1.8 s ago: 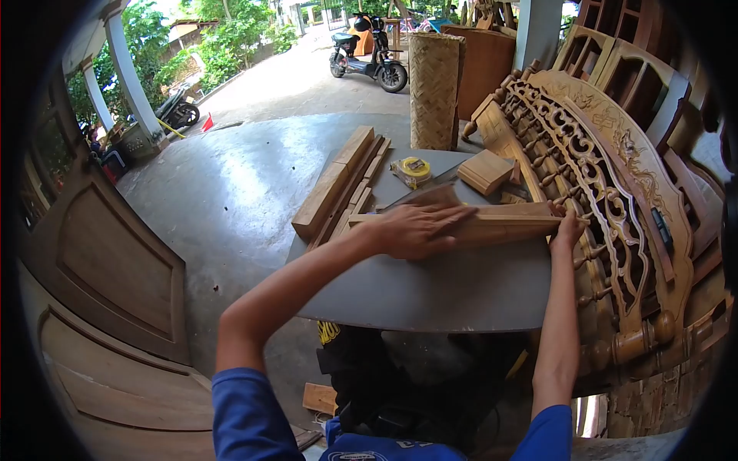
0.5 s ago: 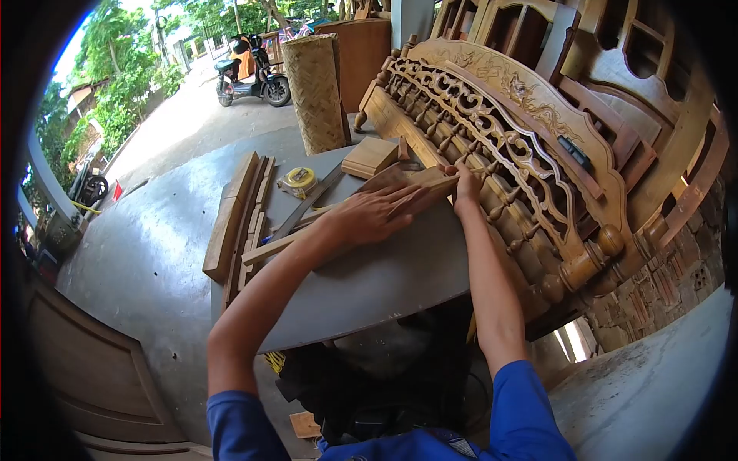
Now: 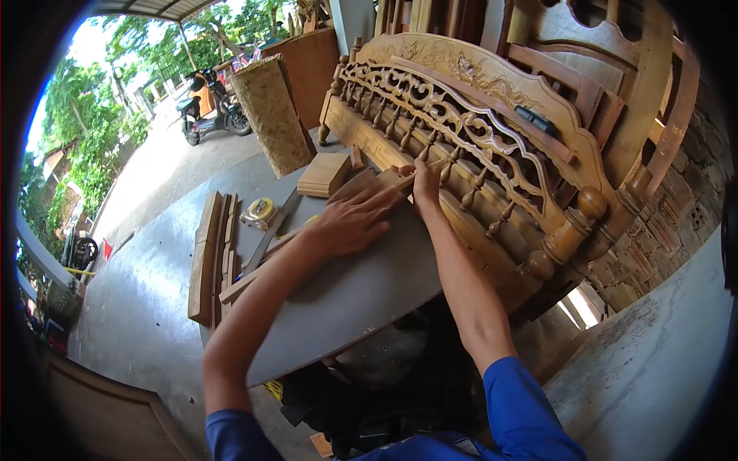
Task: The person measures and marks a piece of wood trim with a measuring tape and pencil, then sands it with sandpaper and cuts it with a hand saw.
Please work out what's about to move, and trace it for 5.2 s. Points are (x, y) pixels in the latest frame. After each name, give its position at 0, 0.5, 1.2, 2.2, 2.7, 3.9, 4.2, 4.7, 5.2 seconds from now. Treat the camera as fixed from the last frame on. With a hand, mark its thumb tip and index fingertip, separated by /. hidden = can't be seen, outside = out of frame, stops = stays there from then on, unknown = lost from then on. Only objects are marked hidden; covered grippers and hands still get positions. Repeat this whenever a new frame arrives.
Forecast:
long thin wood trim strip: (329, 224) (335, 218) (327, 221) (330, 226) (341, 221) (320, 229) (315, 233) (316, 238) (316, 232)
curled reddish sandpaper sheet: (360, 190) (254, 262) (184, 287) (274, 245) (242, 258) (362, 188) (380, 178) (347, 198) (397, 161)
left hand: (386, 225)/(396, 192) (279, 303)/(287, 260) (208, 312)/(206, 270) (302, 258)/(290, 224) (267, 268)/(261, 235) (305, 247)/(296, 219) (266, 276)/(258, 280) (268, 292)/(260, 287) (272, 297)/(263, 293)
right hand: (414, 159)/(404, 169) (413, 156)/(399, 168) (447, 156)/(440, 156) (458, 159)/(444, 161) (450, 160)/(434, 161) (333, 199)/(329, 186) (369, 178)/(377, 146) (342, 206)/(340, 187) (397, 159)/(397, 144)

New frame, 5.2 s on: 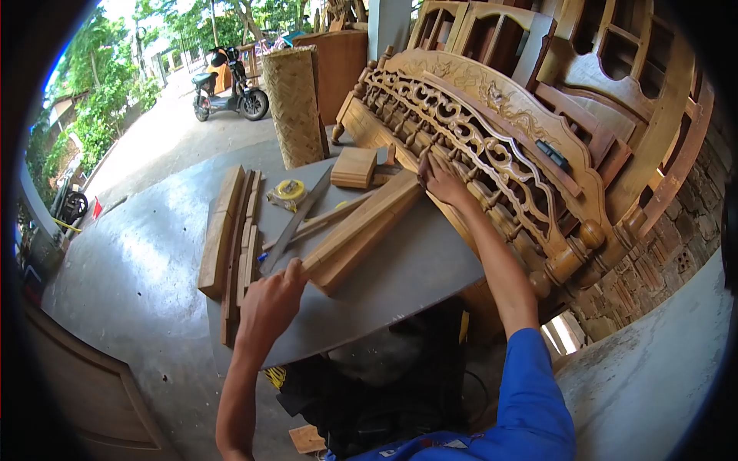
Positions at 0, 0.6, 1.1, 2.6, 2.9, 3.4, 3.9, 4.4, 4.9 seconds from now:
curled reddish sandpaper sheet: (427, 169) (371, 208) (395, 192) (403, 186) (371, 216) (394, 197) (413, 182) (428, 168) (392, 188)
left hand: (303, 277)/(294, 271) (332, 291)/(315, 254) (334, 299)/(316, 258) (306, 269)/(295, 251) (302, 260)/(294, 240) (302, 265)/(295, 245) stops
right hand: (428, 168)/(429, 154) (371, 214)/(366, 185) (392, 195)/(384, 174) (402, 179)/(398, 170) (373, 212)/(366, 188) (390, 188)/(386, 183) (412, 178)/(411, 158) (422, 165)/(428, 156) (394, 190)/(397, 172)

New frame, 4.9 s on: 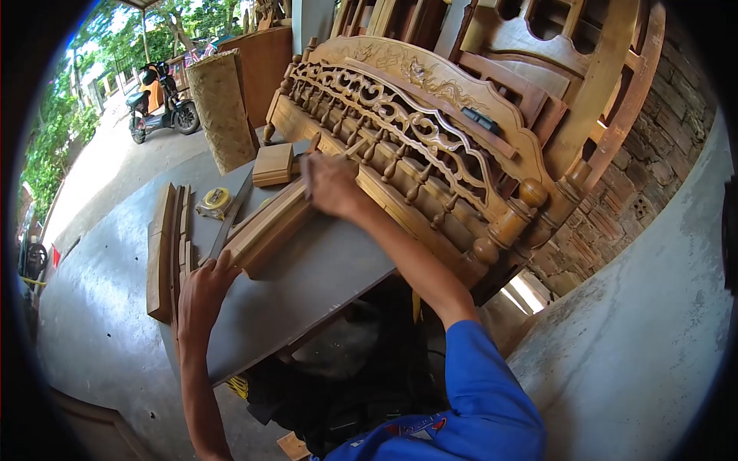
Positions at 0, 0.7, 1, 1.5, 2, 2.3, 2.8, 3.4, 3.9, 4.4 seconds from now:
long thin wood trim strip: (288, 207) (296, 200) (300, 200) (310, 195) (297, 200) (285, 202) (286, 206) (330, 170) (282, 201) (278, 207)
curled reddish sandpaper sheet: (312, 179) (342, 154) (339, 165) (358, 151) (283, 201) (245, 229) (312, 179) (311, 181) (281, 213) (245, 244)
left hand: (235, 273)/(225, 254) (228, 270)/(227, 253) (229, 266)/(233, 249) (230, 270)/(233, 250) (221, 265)/(221, 283) (213, 269)/(215, 285) (235, 279)/(230, 259) (211, 258)/(217, 262) (228, 271)/(223, 263) (232, 283)/(222, 278)
right hand: (314, 180)/(316, 162) (337, 154)/(339, 139) (339, 162)/(338, 150) (357, 151)/(362, 139) (280, 201)/(279, 179) (243, 234)/(243, 216) (309, 186)/(310, 164) (311, 181)/(306, 162) (277, 221)/(262, 194) (244, 265)/(231, 235)

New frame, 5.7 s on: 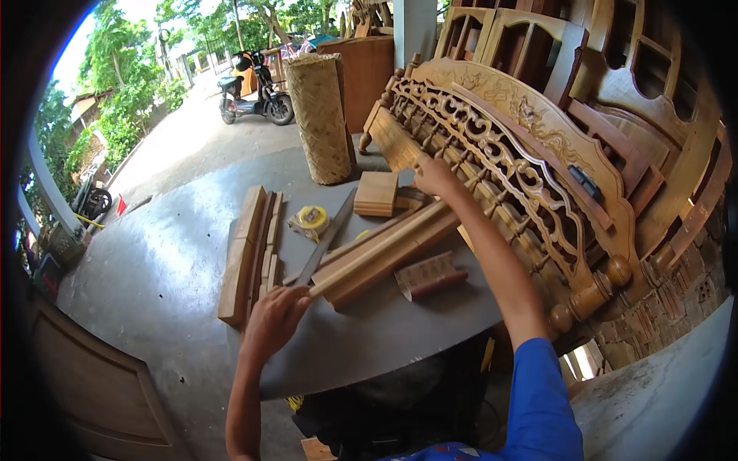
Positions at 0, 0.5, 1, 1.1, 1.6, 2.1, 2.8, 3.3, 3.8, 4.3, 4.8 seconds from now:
long thin wood trim strip: (386, 244) (386, 243) (385, 250) (388, 248) (383, 253) (374, 262) (375, 258) (281, 170) (276, 176) (273, 164) (290, 149)
wooden-handled paintbrush: (416, 186) (434, 176) (473, 166) (471, 163) (460, 173) (421, 196) (454, 179) (422, 214) (397, 206) (319, 256) (382, 229)
left hand: (306, 301)/(305, 291) (308, 303)/(307, 295) (306, 303)/(305, 293) (305, 304)/(306, 294) (308, 308)/(309, 296) (307, 306)/(306, 295) (306, 304)/(307, 294) (228, 267)/(248, 268) (225, 268)/(246, 261) stops
right hand: (416, 179)/(416, 169) (410, 178)/(436, 150) (462, 181)/(466, 172) (458, 170)/(460, 157) (443, 178)/(447, 171) (410, 196)/(415, 198) (439, 179)/(436, 174) (416, 211)/(418, 203) (381, 211)/(382, 206) (315, 270)/(310, 258) (373, 237)/(373, 227)

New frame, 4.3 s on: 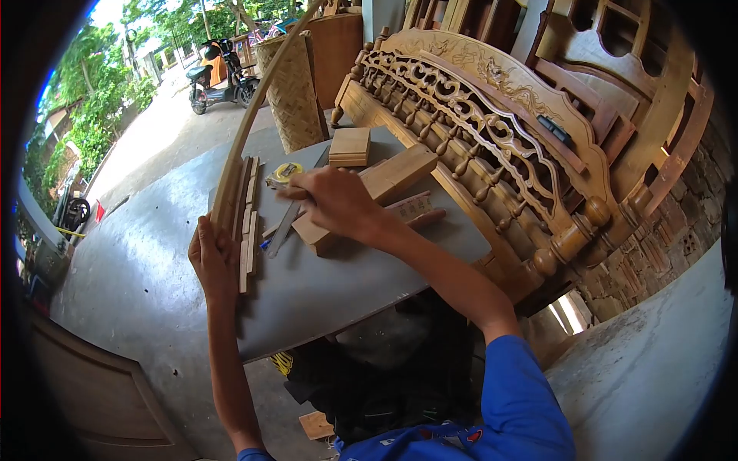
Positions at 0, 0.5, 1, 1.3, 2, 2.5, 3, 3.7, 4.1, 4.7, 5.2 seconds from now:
long thin wood trim strip: (251, 113) (268, 99) (304, 119) (349, 159) (366, 187) (363, 189) (361, 188) (350, 184) (348, 188) (340, 205) (340, 212)
wooden-handled paintbrush: (297, 194) (356, 169) (399, 145) (460, 117) (462, 127) (442, 145) (414, 164) (424, 142) (335, 248) (316, 286) (341, 264)
left hand: (202, 218)/(220, 211) (207, 217)/(224, 209) (229, 219)/(244, 213) (261, 228)/(270, 224) (278, 241)/(281, 230) (279, 244)/(281, 231) (284, 245)/(285, 230) (279, 235)/(282, 230) (280, 239)/(287, 254) (276, 246)/(289, 248) (254, 225)/(299, 254)
right hand: (294, 209)/(289, 199) (349, 179)/(348, 170) (385, 155)/(386, 153) (445, 113)/(446, 109) (451, 131)/(451, 128) (429, 145)/(433, 144) (398, 163)/(401, 159) (416, 133)/(418, 132) (313, 247)/(312, 236) (300, 279)/(300, 271) (325, 255)/(326, 251)

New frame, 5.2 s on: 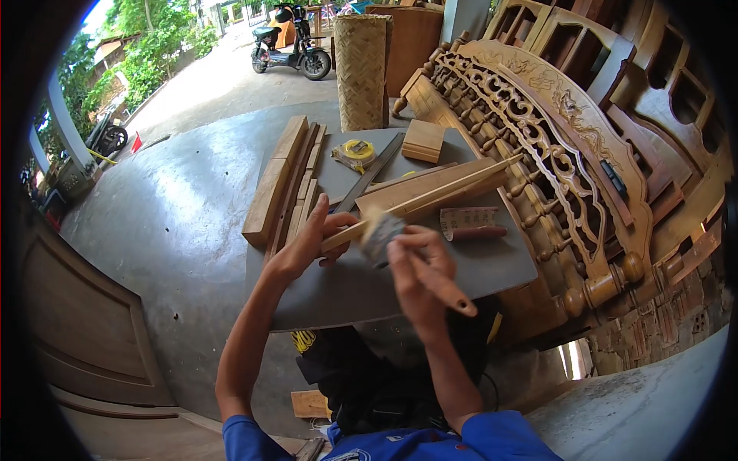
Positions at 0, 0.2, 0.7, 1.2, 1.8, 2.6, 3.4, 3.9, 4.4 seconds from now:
long thin wood trim strip: (415, 204) (420, 203) (435, 202) (435, 179) (442, 185) (416, 190) (410, 193) (426, 194) (419, 222)
curled reddish sandpaper sheet: (472, 224) (472, 224) (472, 224) (472, 224) (472, 224) (472, 224) (472, 224) (487, 235) (517, 255)
wooden-handled paintbrush: (409, 257) (421, 255) (385, 273) (435, 226) (404, 191) (497, 154) (504, 244) (517, 246) (539, 248)
thick long wooden block: (429, 195) (429, 195) (429, 195) (429, 195) (429, 195) (429, 195) (436, 194) (444, 197) (431, 224)
left hand: (323, 193)/(359, 235) (332, 193)/(366, 233) (331, 192)/(365, 224) (327, 192)/(342, 200) (356, 222)/(360, 213) (331, 226)/(332, 209) (438, 203)/(432, 161) (427, 220)/(432, 181) (403, 260)/(411, 215)
right hand: (396, 244)/(398, 240) (407, 244)/(410, 239) (376, 256)/(380, 251) (414, 212)/(418, 205) (385, 190)/(389, 184) (490, 150)/(493, 140) (491, 246)/(497, 241) (511, 246)/(512, 242) (534, 243)/(524, 245)

